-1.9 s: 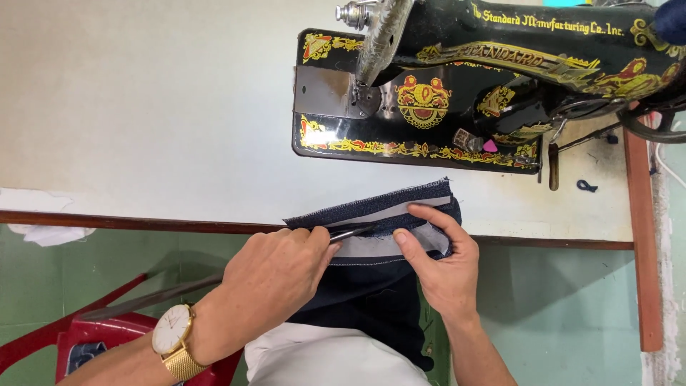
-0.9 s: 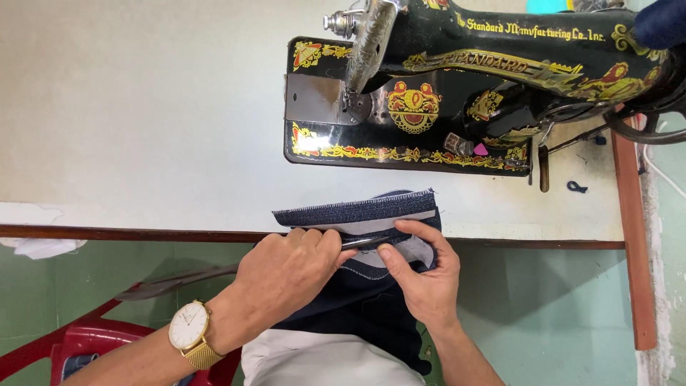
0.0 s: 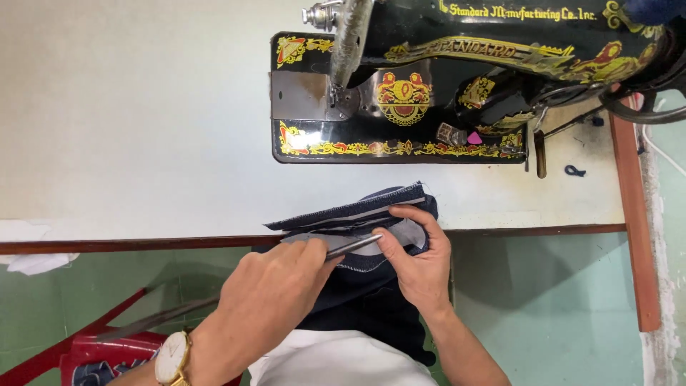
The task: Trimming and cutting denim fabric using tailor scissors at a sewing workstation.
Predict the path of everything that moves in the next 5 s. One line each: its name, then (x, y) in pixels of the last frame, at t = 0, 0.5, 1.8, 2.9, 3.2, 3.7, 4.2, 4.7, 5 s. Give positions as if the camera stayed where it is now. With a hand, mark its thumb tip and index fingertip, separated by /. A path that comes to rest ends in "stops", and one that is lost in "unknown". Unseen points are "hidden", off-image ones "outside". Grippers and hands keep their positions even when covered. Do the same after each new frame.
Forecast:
large metal tailor scissors: (244, 289) (302, 278) (281, 236) (295, 255) (293, 258) (270, 278) (257, 283) (263, 275) (265, 275)
left hand: (342, 263)/(316, 264) (356, 270)/(378, 235) (340, 206)/(339, 213) (362, 236)/(365, 202) (355, 245)/(347, 213) (354, 248)/(332, 251) (355, 251)/(332, 259) (366, 253)/(332, 259) (365, 253)/(332, 258)
right hand: (378, 232)/(389, 213) (391, 230)/(391, 226) (390, 213)/(397, 211) (401, 235)/(411, 227) (408, 225)/(417, 214) (409, 227)/(415, 208) (409, 234)/(417, 221) (405, 235)/(412, 221) (405, 238)/(414, 226)

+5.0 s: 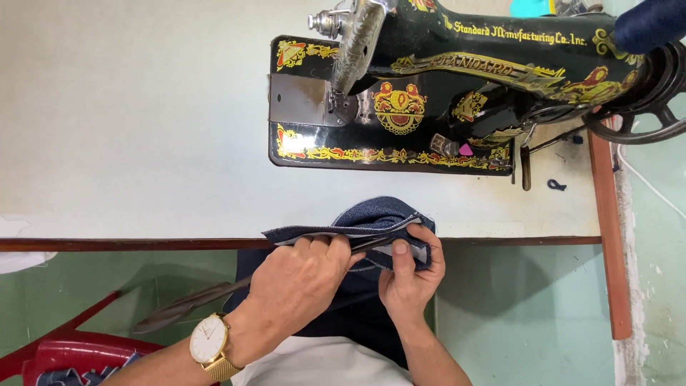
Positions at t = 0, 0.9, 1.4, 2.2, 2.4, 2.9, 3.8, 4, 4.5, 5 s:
large metal tailor scissors: (259, 278) (271, 276) (267, 274) (285, 250) (287, 251) (286, 250) (251, 216) (260, 218) (274, 227) (273, 278)
dark blue denim garment piece: (358, 281) (361, 279) (357, 277) (347, 276) (349, 275) (349, 275) (332, 249) (333, 252) (342, 260) (357, 269)
left hand: (361, 257)/(327, 262) (372, 253)/(341, 250) (366, 248)/(335, 248) (354, 222)/(334, 227) (356, 227)/(341, 220) (358, 223)/(343, 212) (334, 180)/(311, 185) (333, 183)/(312, 192) (342, 197)/(330, 182) (357, 245)/(338, 246)
right hand: (399, 243)/(407, 231) (398, 240)/(415, 227) (398, 231)/(414, 220) (389, 240)/(402, 234) (390, 239)/(402, 228) (391, 240)/(402, 223) (390, 191)/(400, 191) (377, 202)/(385, 198) (393, 212)/(406, 197) (398, 218)/(409, 208)

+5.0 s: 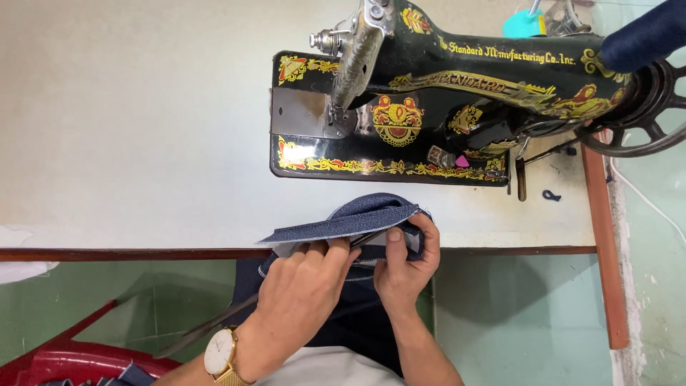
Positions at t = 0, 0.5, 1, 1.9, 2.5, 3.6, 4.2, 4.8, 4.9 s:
large metal tailor scissors: (273, 291) (272, 291) (273, 290) (279, 271) (282, 255) (232, 212) (237, 190) (284, 223) (286, 224)
dark blue denim garment piece: (356, 281) (357, 281) (358, 280) (348, 281) (342, 280) (298, 248) (304, 242) (340, 263) (342, 264)
left hand: (356, 258)/(337, 258) (361, 254)/(337, 268) (363, 250)/(343, 255) (352, 243)/(332, 214) (342, 219)/(335, 229) (291, 158)/(282, 190) (294, 134)/(282, 170) (344, 185)/(330, 210) (346, 186)/(334, 208)
right hand: (397, 231)/(407, 221) (393, 236)/(406, 224) (391, 238)/(404, 227) (386, 235)/(400, 223) (382, 242)/(396, 236) (341, 164)/(354, 156) (349, 174)/(360, 165) (377, 222)/(388, 214) (379, 223)/(390, 215)

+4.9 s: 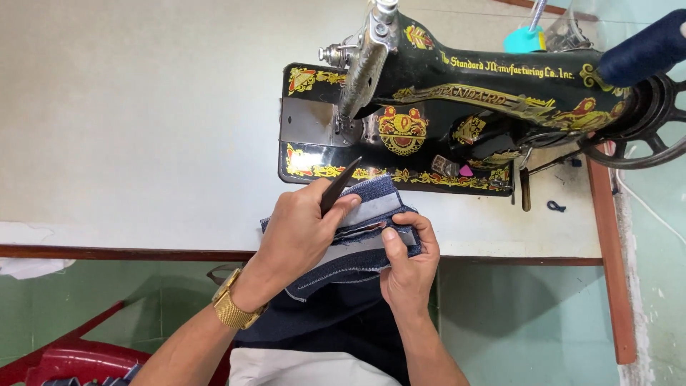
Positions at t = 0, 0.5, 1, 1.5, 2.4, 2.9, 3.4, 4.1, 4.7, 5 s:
large metal tailor scissors: (294, 229) (283, 251) (290, 304) (283, 278) (280, 296) (274, 298) (272, 301) (252, 298) (241, 278) (241, 276)
dark blue denim garment piece: (347, 270) (348, 278) (359, 282) (355, 283) (360, 287) (360, 288) (357, 287) stops
left hand: (353, 194)/(341, 215) (353, 219)/(339, 202) (359, 266)/(345, 269) (358, 246)/(339, 257) (363, 257)/(347, 262) (360, 258)/(337, 270) (360, 256)/(335, 265) (348, 262)/(324, 271) (335, 253)/(311, 253) (323, 251)/(311, 252)
right hand: (385, 230)/(395, 223) (386, 234)/(398, 223) (392, 237)/(407, 226) (394, 238)/(401, 222) (392, 241)/(400, 228) (388, 241)/(393, 228) (383, 241)/(390, 226) (387, 231)/(402, 218) (383, 240)/(394, 239) (384, 246)/(396, 245)

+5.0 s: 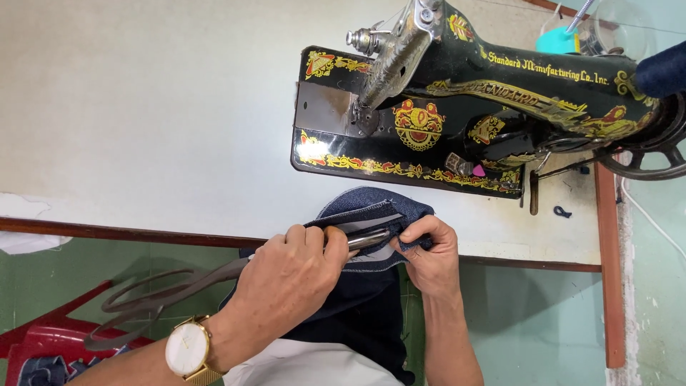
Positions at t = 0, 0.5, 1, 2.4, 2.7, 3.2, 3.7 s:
large metal tailor scissors: (249, 263) (248, 264) (252, 266) (252, 246) (252, 244) (253, 239) (256, 245)
left hand: (333, 242)/(321, 243) (347, 248)/(323, 238) (344, 246)/(326, 251) (329, 234)/(323, 250) (337, 238)/(323, 252) (341, 243)/(327, 234) (346, 247)/(332, 236)
right hand: (394, 240)/(405, 240) (395, 246)/(407, 244) (394, 253)/(404, 250) stops

